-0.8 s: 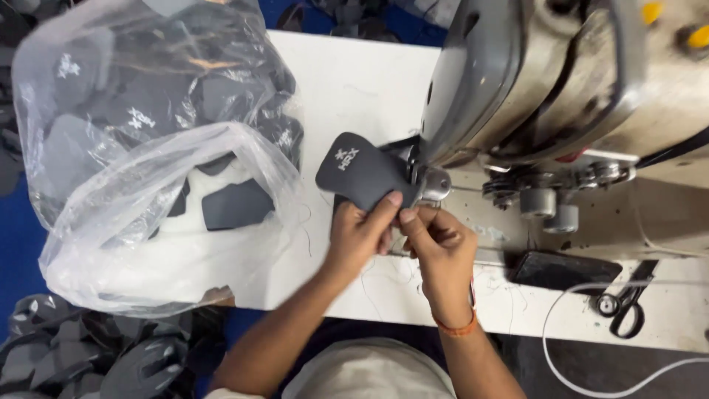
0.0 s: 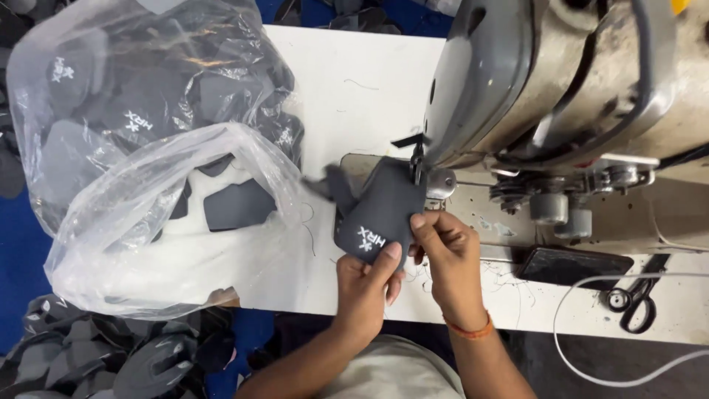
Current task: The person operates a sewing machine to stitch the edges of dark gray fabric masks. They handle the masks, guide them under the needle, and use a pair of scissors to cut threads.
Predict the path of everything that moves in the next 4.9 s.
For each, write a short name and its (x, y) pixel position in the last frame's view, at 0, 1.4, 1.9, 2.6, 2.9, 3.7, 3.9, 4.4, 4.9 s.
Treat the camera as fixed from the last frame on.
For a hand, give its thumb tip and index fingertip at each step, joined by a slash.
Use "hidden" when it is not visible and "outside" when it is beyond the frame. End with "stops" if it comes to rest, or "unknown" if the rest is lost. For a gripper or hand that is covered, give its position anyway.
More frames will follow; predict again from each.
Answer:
dark gray HRX fabric piece: (379, 211) (394, 147) stops
dark gray HRX fabric piece: (238, 206) (227, 207) (380, 303) (401, 205) (406, 191) (404, 186) (402, 192) (396, 185) (388, 190)
left hand: (393, 247)/(395, 264) (236, 205)/(203, 202) (370, 292)/(373, 262) (398, 174)/(391, 166) (410, 160)/(403, 136) (413, 209)/(410, 199) (407, 211)/(406, 204) (406, 216)/(405, 223) (404, 218)/(402, 229)
right hand: (418, 217)/(410, 226) (389, 293)/(394, 282) (397, 281)/(403, 266) (415, 196)/(424, 205) (420, 194)/(420, 205) (674, 252)/outside outside (426, 226)/(410, 228) (423, 233)/(408, 234)

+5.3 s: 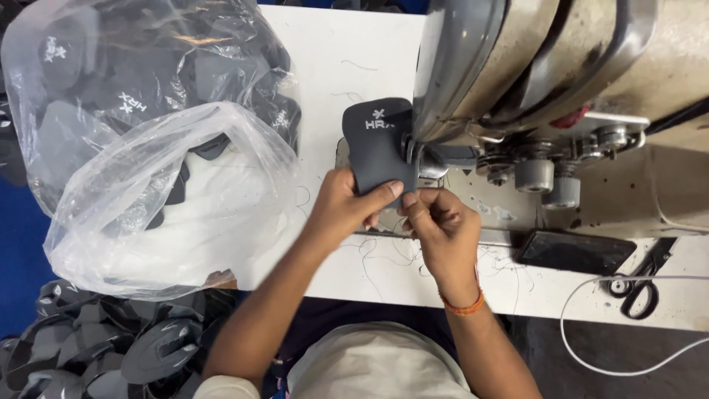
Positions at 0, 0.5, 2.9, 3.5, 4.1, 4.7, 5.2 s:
dark gray HRX fabric piece: (380, 149) (379, 133) (397, 138) (397, 138) (397, 138) (397, 138) hidden
dark gray HRX fabric piece: hidden hidden hidden (153, 176) (388, 251) (402, 194) (412, 182)
left hand: (395, 186)/(393, 191) (384, 167)/(380, 182) (264, 152)/(262, 144) (187, 174)/(122, 167) (381, 257)/(384, 227) (405, 161)/(398, 154) (405, 135)/(403, 132)
right hand: (409, 198)/(405, 203) (415, 178)/(411, 197) unknown

